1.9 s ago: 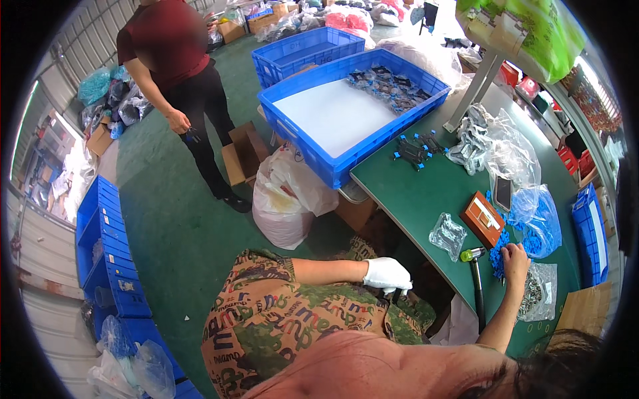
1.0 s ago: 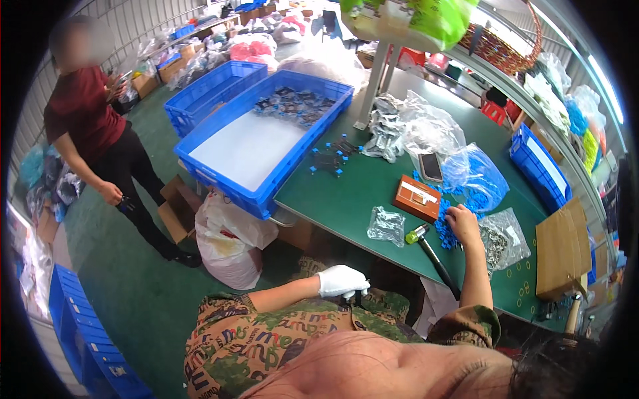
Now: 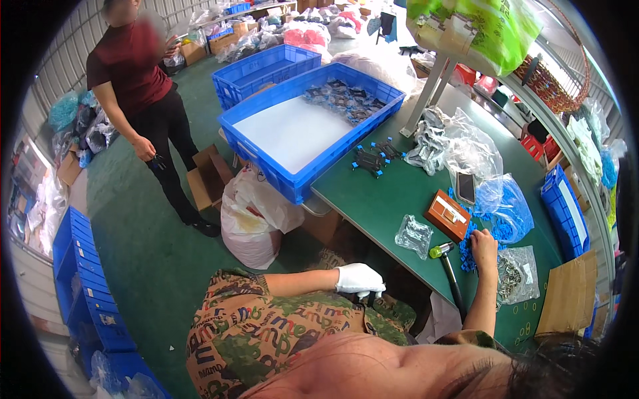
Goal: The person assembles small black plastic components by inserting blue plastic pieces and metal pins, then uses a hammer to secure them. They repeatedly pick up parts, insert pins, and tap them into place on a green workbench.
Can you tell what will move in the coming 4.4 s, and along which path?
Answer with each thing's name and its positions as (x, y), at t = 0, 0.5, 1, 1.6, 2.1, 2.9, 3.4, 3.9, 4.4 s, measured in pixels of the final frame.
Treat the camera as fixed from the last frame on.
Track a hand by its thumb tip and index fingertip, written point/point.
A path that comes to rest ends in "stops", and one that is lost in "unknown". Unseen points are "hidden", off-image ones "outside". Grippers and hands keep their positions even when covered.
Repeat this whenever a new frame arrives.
right hand: (472, 236)/(474, 237) (467, 244)/(472, 242) (469, 240)/(473, 237) (472, 231)/(478, 230) (471, 232)/(476, 230) (471, 231)/(475, 227) (467, 242)/(470, 232) (467, 245)/(472, 234) (459, 247)/(468, 233)

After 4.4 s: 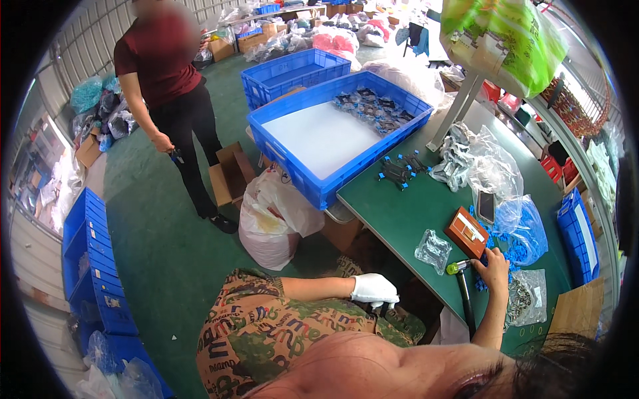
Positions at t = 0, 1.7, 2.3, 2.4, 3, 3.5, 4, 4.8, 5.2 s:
right hand: (474, 264)/(484, 251) (490, 292)/(489, 291) (484, 285)/(483, 284) (483, 285)/(482, 285) (482, 284)/(482, 282) (478, 287)/(481, 284) (494, 287)/(495, 283) (478, 285)/(481, 296) (478, 296)/(483, 302)

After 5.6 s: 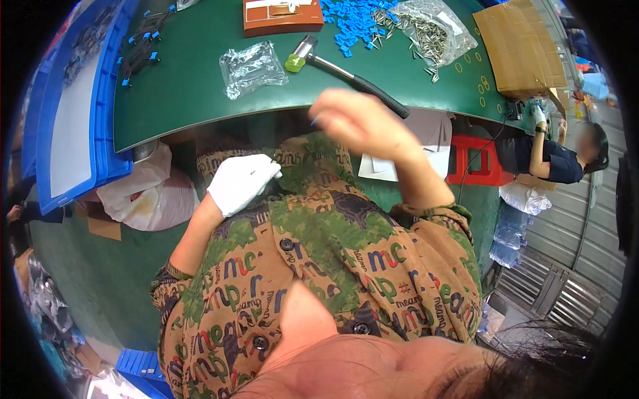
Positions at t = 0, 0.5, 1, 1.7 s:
small blue plastic piece: (313, 122) (278, 159) (278, 158) (281, 166)
left hand: (275, 167)/(272, 177) (277, 167)/(274, 176) (280, 170)/(274, 177) (286, 177)/(276, 183)
right hand: (324, 120)/(318, 111) (283, 162)/(286, 158) (286, 161)/(289, 158) (286, 171)/(299, 166)

